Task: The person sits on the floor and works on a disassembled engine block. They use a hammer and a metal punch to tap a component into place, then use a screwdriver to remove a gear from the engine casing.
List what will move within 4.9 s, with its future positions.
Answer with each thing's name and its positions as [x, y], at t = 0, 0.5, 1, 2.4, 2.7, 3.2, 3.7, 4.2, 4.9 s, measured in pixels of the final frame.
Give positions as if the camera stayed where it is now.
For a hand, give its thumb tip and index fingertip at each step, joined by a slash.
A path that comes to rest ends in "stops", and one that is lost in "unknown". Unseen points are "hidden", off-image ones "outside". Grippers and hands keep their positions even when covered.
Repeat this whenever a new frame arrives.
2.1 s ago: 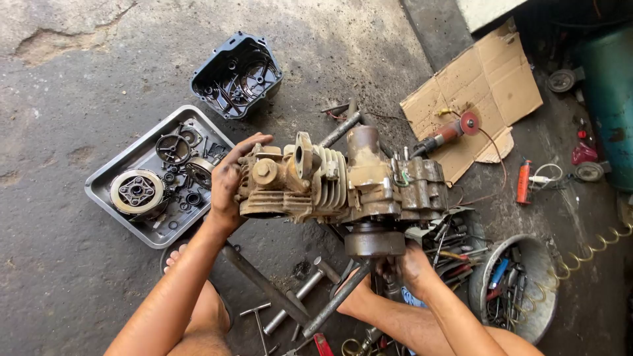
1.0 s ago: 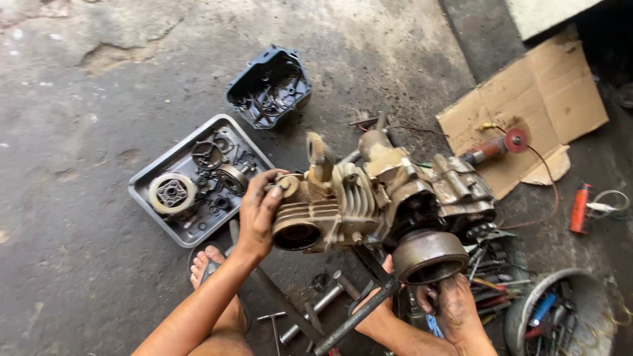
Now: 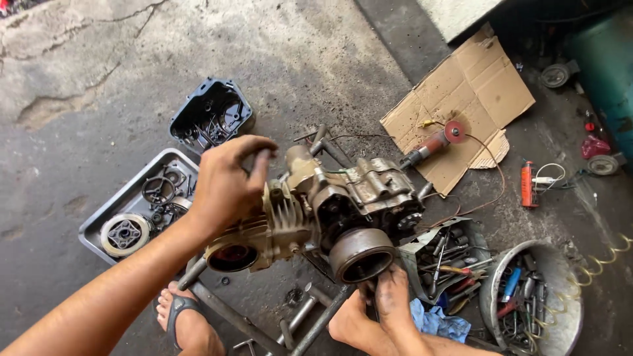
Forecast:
left hand: [268, 154]/[272, 144] [257, 154]/[264, 150] [250, 155]/[259, 151] [242, 154]/[256, 150] [243, 155]/[257, 150] [241, 155]/[254, 149] [250, 150]/[260, 139] [186, 229]/[194, 180] [224, 284]/[205, 197]
right hand: [385, 261]/[374, 265] [333, 263]/[396, 235] [328, 275]/[360, 240] [324, 272]/[392, 238] [328, 270]/[389, 236] [325, 268]/[388, 234] [327, 264]/[391, 232] [335, 263]/[394, 229] [326, 266]/[380, 234]

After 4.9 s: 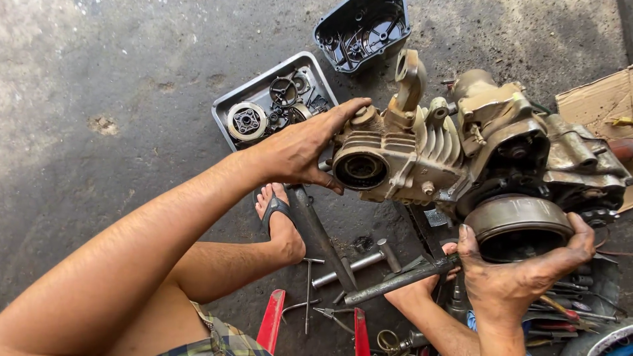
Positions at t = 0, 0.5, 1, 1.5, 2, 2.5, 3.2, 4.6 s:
round steel flywheel: [518, 228] [521, 229] [516, 231] [519, 231] [516, 235] [512, 230] [511, 227] [500, 232]
left hand: [340, 196]/[365, 95] [338, 196]/[367, 95] [335, 196]/[366, 97] [336, 194]/[367, 96] [333, 200]/[362, 100] [328, 201]/[355, 98] [326, 199]/[351, 98] [329, 200]/[361, 99]

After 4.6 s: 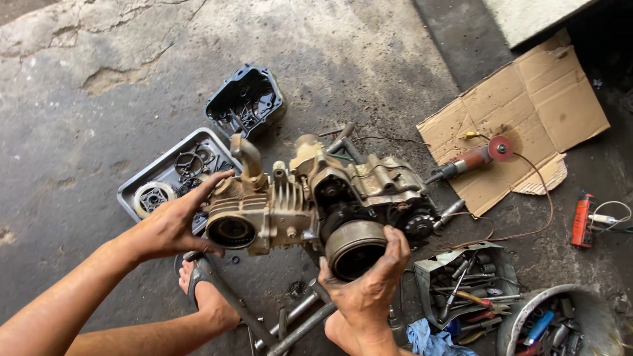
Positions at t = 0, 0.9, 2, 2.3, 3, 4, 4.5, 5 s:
round steel flywheel: [357, 249] [374, 248] [367, 247] [368, 251] [369, 252] [365, 245] stops
left hand: [222, 257]/[233, 168] [231, 258]/[238, 171] [231, 255]/[238, 171] [228, 257]/[236, 173] [203, 245]/[215, 234] [198, 276]/[220, 239] [213, 289]/[219, 244] [217, 294]/[223, 247]
right hand: [322, 257]/[390, 231] [341, 258]/[402, 230] [337, 266]/[395, 254] [331, 265]/[396, 239] [331, 265]/[394, 240] [333, 261]/[394, 247] [329, 262]/[390, 243] [328, 260]/[389, 239]

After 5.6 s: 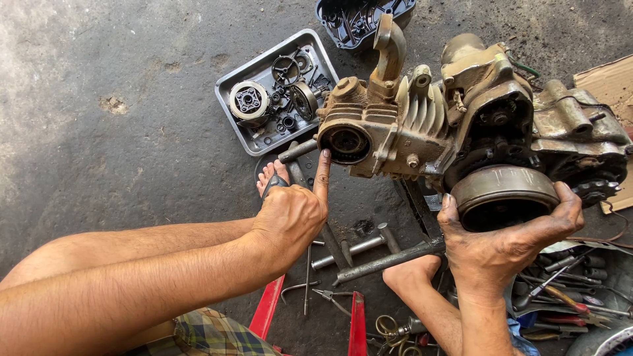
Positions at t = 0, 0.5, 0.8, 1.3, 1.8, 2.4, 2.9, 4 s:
round steel flywheel: [504, 198] [503, 196] [497, 197] [494, 170] [483, 155] [485, 156] [488, 151] [346, 83]
left hand: [301, 196]/[314, 154] [299, 201]/[316, 158] [307, 180]/[312, 164] [433, 46]/[431, 45] [416, 52]/[403, 63] [417, 57]/[407, 64] [417, 61]/[397, 57] [333, 153]/[342, 149]
right hand: [444, 203]/[562, 199] [444, 204]/[570, 214] [443, 198]/[565, 199] [481, 195]/[626, 180] [492, 191]/outside [484, 192]/[627, 170] [484, 200]/[632, 166] [454, 350]/[466, 351]

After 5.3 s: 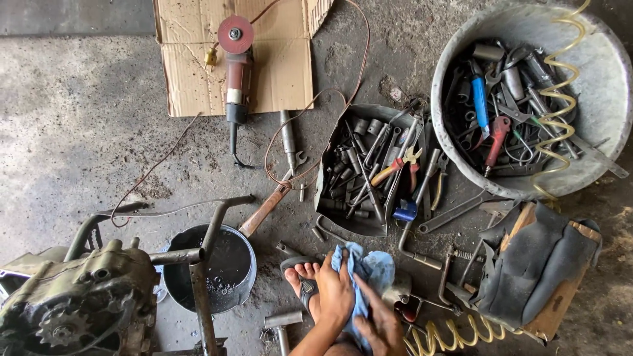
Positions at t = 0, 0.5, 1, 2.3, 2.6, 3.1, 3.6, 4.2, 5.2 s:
blue rag: [364, 277] [434, 242] [427, 238] stops
small steel socket: hidden hidden hidden [339, 258] [331, 261] [325, 249] [346, 233] [347, 267] outside
left hand: [344, 256]/[335, 251] [338, 204]/[339, 196] [346, 203]/[340, 192] [333, 260]/[346, 254] [322, 260]/[334, 254] [326, 252]/[333, 246] [342, 230]/[350, 225] [341, 271]/[343, 265] outside
right hand: [358, 321]/[357, 275] [440, 258]/[454, 240] [359, 252]/[372, 229] [365, 212]/[389, 200] [351, 240]/[356, 220] [371, 218]/[365, 215] [359, 242]/[360, 230] [389, 325]/[409, 321] unknown

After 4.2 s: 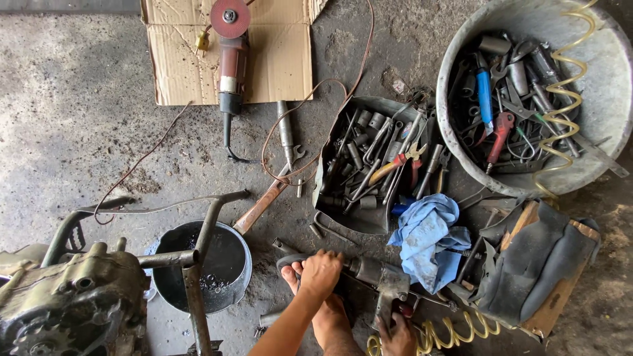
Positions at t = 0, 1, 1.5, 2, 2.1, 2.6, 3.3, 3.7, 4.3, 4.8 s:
silver air impact wrench: [386, 279] hidden hidden outside outside outside outside outside outside outside
small steel socket: [339, 261] outside outside outside outside outside outside outside outside outside
left hand: [333, 265]/[335, 259] outside outside outside outside outside outside outside outside outside

